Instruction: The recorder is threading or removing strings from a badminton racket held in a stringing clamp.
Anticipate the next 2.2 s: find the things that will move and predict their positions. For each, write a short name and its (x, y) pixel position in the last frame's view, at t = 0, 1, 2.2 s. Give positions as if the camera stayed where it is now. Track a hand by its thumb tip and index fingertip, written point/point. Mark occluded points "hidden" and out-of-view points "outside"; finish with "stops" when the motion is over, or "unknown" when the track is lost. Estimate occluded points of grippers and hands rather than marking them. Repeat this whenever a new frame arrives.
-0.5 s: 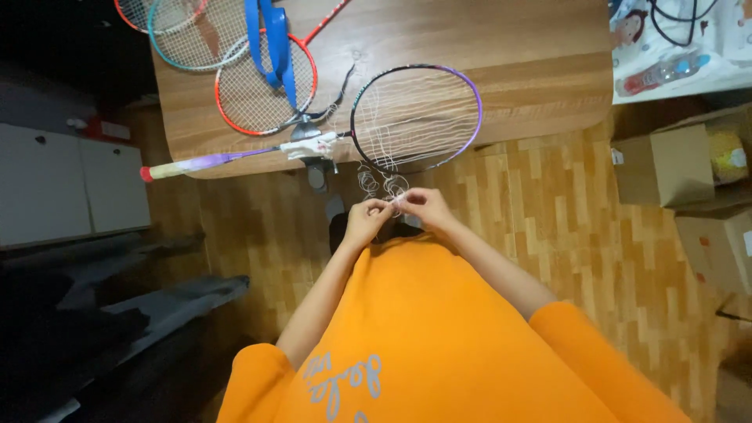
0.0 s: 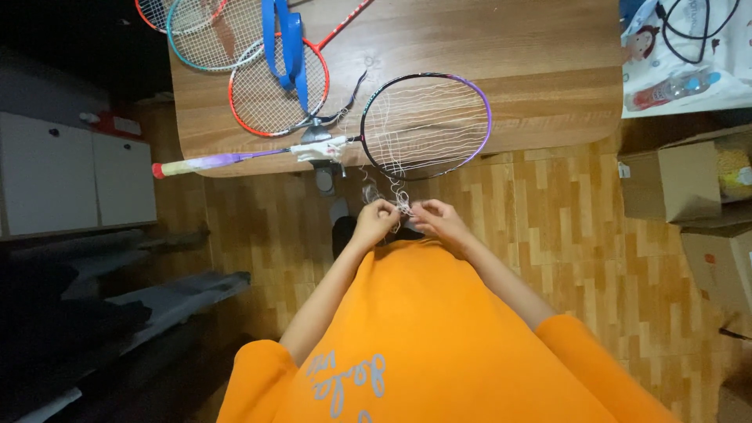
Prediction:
right hand: (414, 212)/(414, 206) (406, 226)/(410, 212) (406, 215)/(407, 206)

